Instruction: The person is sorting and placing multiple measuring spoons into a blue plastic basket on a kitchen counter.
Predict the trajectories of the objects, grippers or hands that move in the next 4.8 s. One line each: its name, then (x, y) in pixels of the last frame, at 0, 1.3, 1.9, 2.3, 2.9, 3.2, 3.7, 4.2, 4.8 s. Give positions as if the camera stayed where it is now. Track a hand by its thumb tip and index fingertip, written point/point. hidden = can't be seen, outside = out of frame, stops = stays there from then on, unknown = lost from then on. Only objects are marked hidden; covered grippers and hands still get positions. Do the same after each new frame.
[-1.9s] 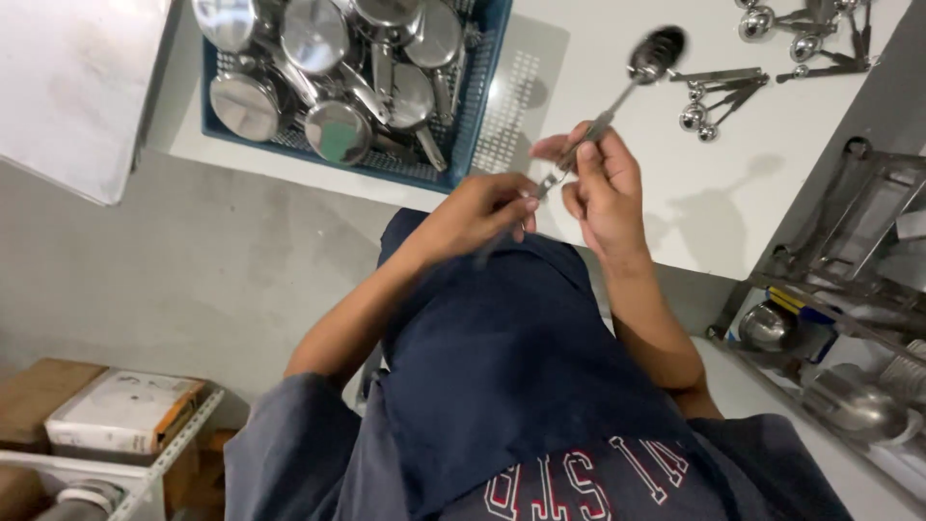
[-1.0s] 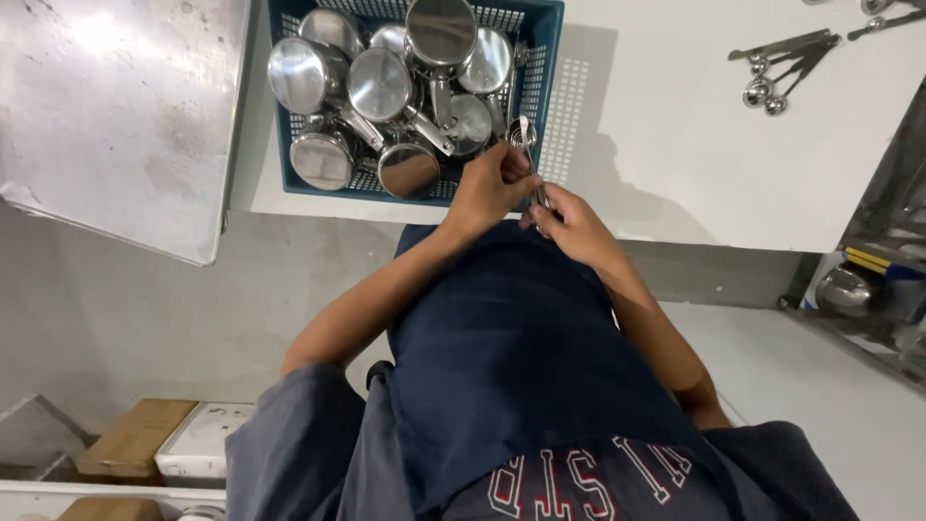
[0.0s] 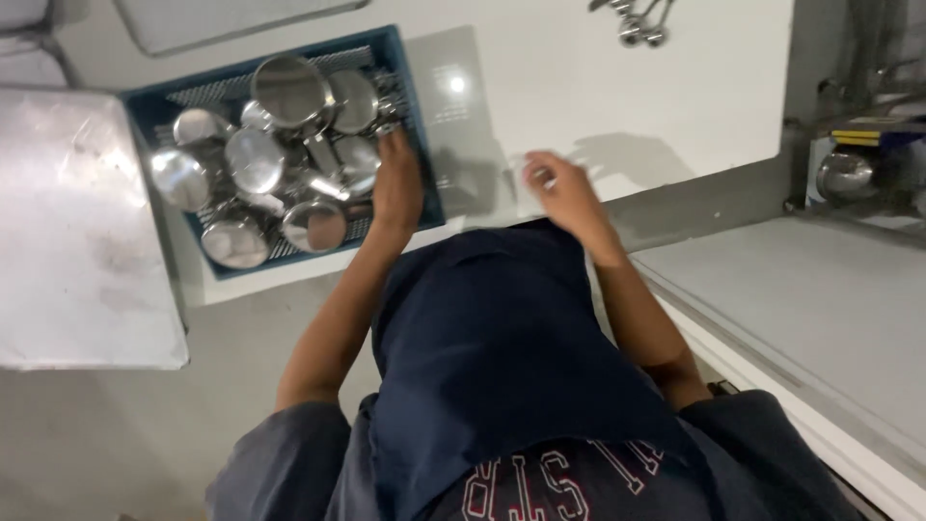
steel measuring spoon set: (639, 17) (644, 31) (693, 104) (688, 109) (676, 100) (681, 101) (674, 109) (662, 104) (672, 100)
left hand: (404, 164)/(394, 130) (635, 137)/(617, 143) (683, 122)/(693, 100) (650, 122)/(653, 111) (665, 117)/(667, 103) (649, 116)/(653, 94) (691, 128)/(689, 108) (686, 110)/(668, 100) (670, 110)/(663, 100)
right hand: (526, 177)/(526, 158) (655, 60)/(653, 56) (696, 151)/(679, 135) (726, 117)/(710, 86) (688, 111)/(680, 104) (714, 97)/(705, 86) (681, 134)/(673, 103) (676, 139)/(664, 104) (682, 132)/(669, 98)

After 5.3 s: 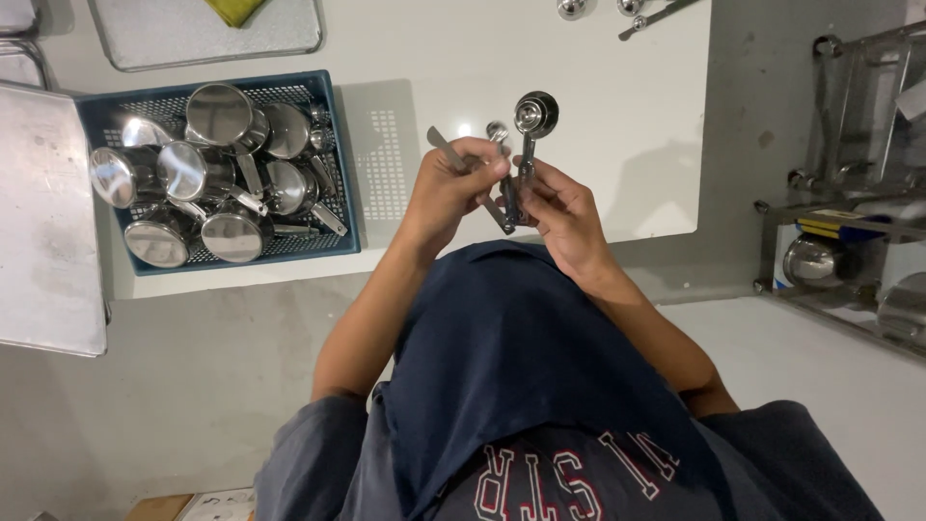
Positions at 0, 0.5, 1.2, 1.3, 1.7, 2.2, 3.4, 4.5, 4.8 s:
steel measuring spoon set: (515, 162) (524, 162) (521, 161) (518, 163) (503, 182) (396, 204) (314, 173) hidden hidden
steel measuring spoon set: (654, 14) (654, 14) (654, 14) (654, 14) (654, 14) (654, 14) hidden outside outside
left hand: (504, 164)/(505, 160) (492, 162)/(503, 147) (499, 164)/(503, 158) (507, 157)/(506, 148) (505, 177)/(470, 143) (395, 213)/(382, 181) (329, 209)/(307, 165) (499, 210)/(485, 199) (526, 198)/(514, 188)
right hand: (524, 193)/(515, 158) (527, 191)/(517, 165) (526, 187)/(514, 160) (526, 194)/(512, 166) (508, 224)/(492, 198) (417, 244)/(403, 239) (394, 240)/(406, 218) (677, 11)/outside (672, 26)/(684, 12)

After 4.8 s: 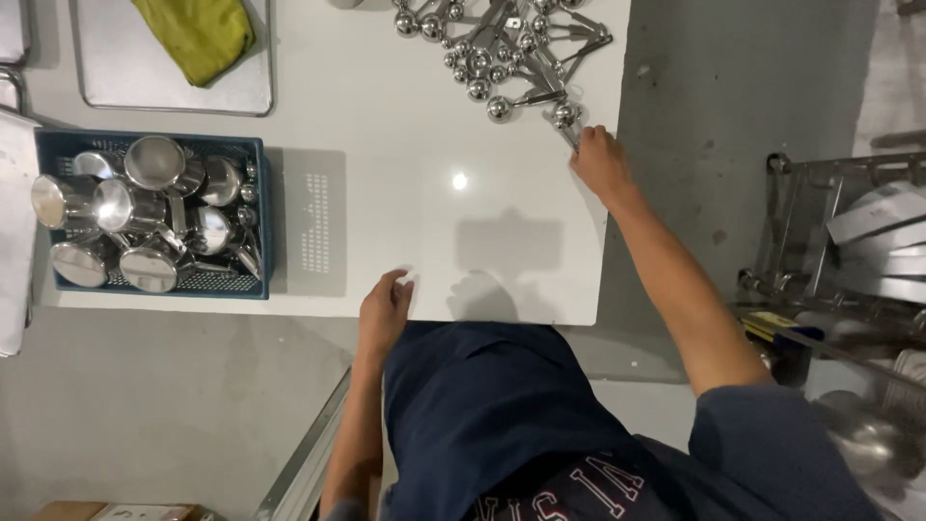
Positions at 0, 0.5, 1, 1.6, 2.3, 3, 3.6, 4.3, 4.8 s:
steel measuring spoon set: (567, 124) (496, 223) (399, 283) (402, 279) (381, 264) (352, 263) (311, 262) (353, 277) (422, 269)
left hand: (409, 284)/(402, 272) (449, 268)/(446, 260) (383, 283)/(400, 282) (374, 272)/(386, 249) (392, 277)/(402, 261) (364, 276)/(375, 258) (323, 277)/(337, 258) (360, 289)/(379, 271) (399, 261)/(409, 241)
right hand: (578, 147)/(588, 138) (509, 247)/(504, 237) (406, 303)/(404, 291) (430, 294)/(433, 272) (481, 338)/(486, 350) (477, 363)/(485, 364) (466, 351)/(476, 351) (433, 344)/(409, 352) (464, 275)/(464, 259)

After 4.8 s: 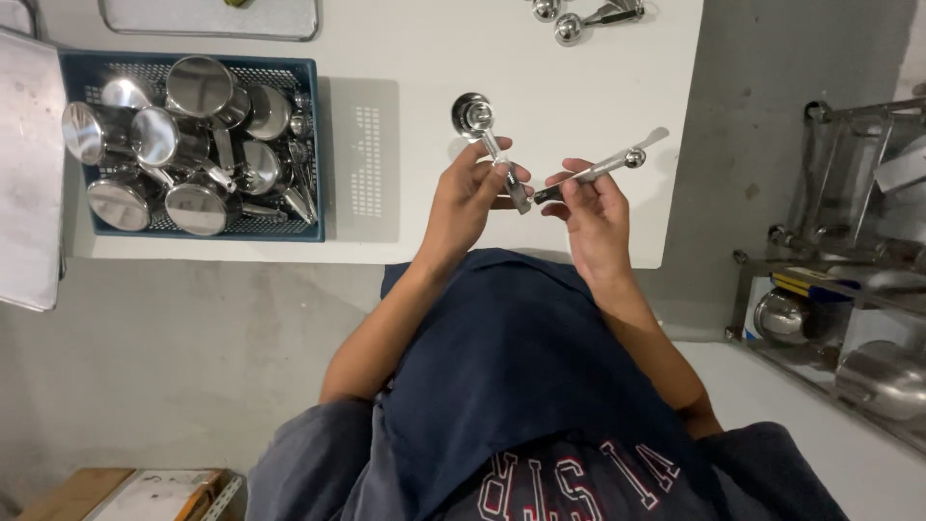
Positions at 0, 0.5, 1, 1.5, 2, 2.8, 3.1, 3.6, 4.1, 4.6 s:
steel measuring spoon set: (527, 174) (544, 174) (532, 172) (533, 164) (508, 159) (518, 166) (532, 174) (474, 190) (272, 168) (250, 166)
left hand: (504, 164)/(511, 144) (519, 166)/(528, 132) (508, 161)/(526, 148) (514, 162)/(522, 134) (480, 144)/(472, 141) (504, 155)/(521, 138) (522, 176)/(548, 160) (477, 219)/(486, 214) (281, 212)/(274, 204) (297, 217)/(299, 218)
right hand: (572, 181)/(568, 165) (580, 185)/(576, 181) (565, 182)/(560, 160) (558, 168)/(571, 149) (563, 159)/(573, 167) (554, 172)/(544, 159) (526, 142)/(550, 99) (476, 190)/(455, 196) (271, 183)/(284, 193) (280, 177)/(291, 158)

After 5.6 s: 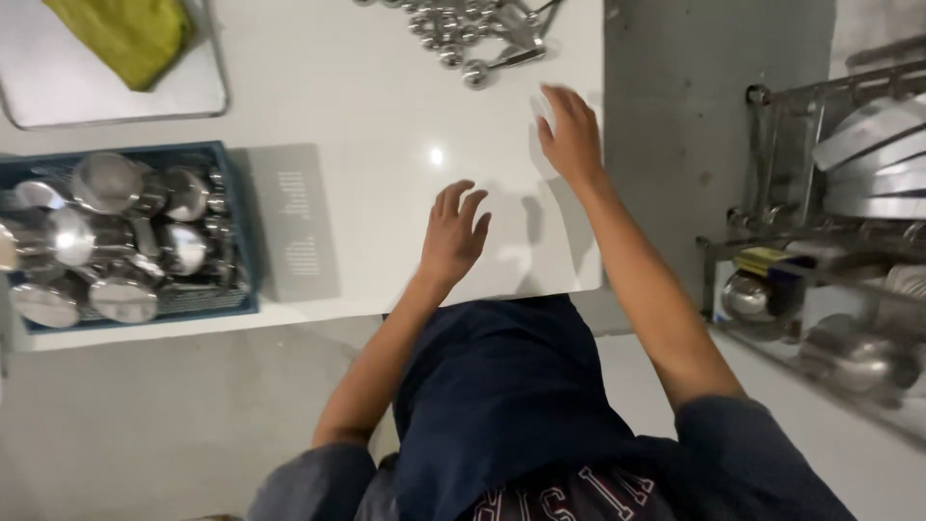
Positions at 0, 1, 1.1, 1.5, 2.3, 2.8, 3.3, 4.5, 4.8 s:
steel measuring spoon set: hidden (536, 50) (560, 66) (533, 198) (501, 283) (492, 268) (403, 271) (386, 253) (386, 254)
left hand: (486, 220)/(483, 193) (563, 196)/(557, 190) (566, 187)/(568, 180) (525, 217)/(535, 201) (449, 296)/(452, 278) (444, 279)/(449, 260) (385, 294)/(387, 265) (368, 262)/(379, 256) (372, 258)/(370, 241)
right hand: (541, 119)/(545, 87) (557, 61)/(545, 67) (582, 93)/(559, 89) (561, 201)/(543, 201) (529, 270)/(511, 267) (518, 272)/(502, 266) (432, 280)/(425, 266) (394, 274)/(383, 252) (396, 276)/(381, 251)

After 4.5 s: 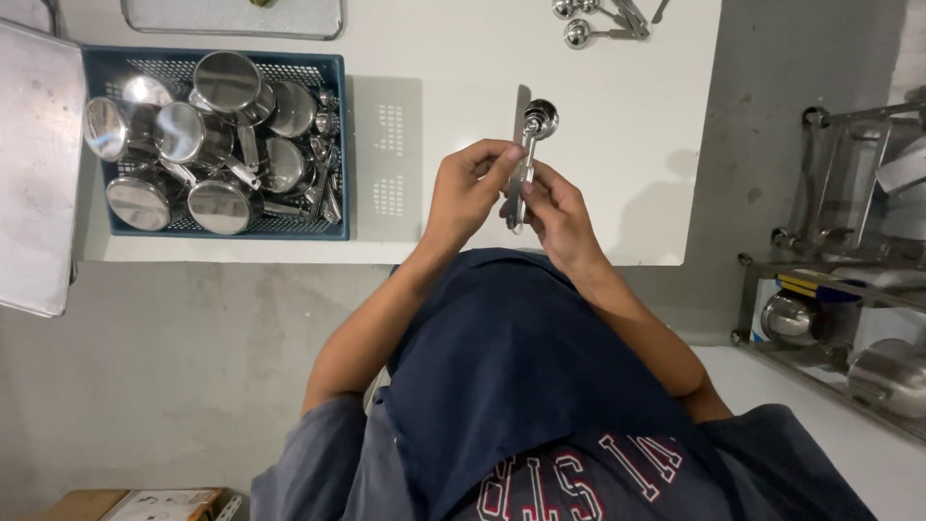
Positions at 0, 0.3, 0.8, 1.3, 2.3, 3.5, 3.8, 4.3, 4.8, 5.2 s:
steel measuring spoon set: (527, 156) (528, 156) (445, 176) (325, 180) (315, 169) (315, 162) (308, 145) (319, 164) (320, 155) (320, 155)
left hand: (517, 155)/(523, 156) (520, 153)/(518, 137) (428, 197)/(439, 190) (322, 217)/(316, 199) (306, 200)/(308, 184) (324, 200)/(307, 179) (311, 179)/(304, 174) (311, 188)/(309, 189) (305, 180)/(290, 148) (342, 161)/(338, 155)
right hand: (526, 183)/(512, 163) (531, 183)/(513, 159) (443, 207)/(441, 202) (312, 177)/(310, 163) (318, 173)/(307, 141) (315, 175)/(303, 141) (320, 154)/(306, 111) (328, 153)/(304, 115) (360, 170)/(348, 153) (537, 159)/(535, 144)

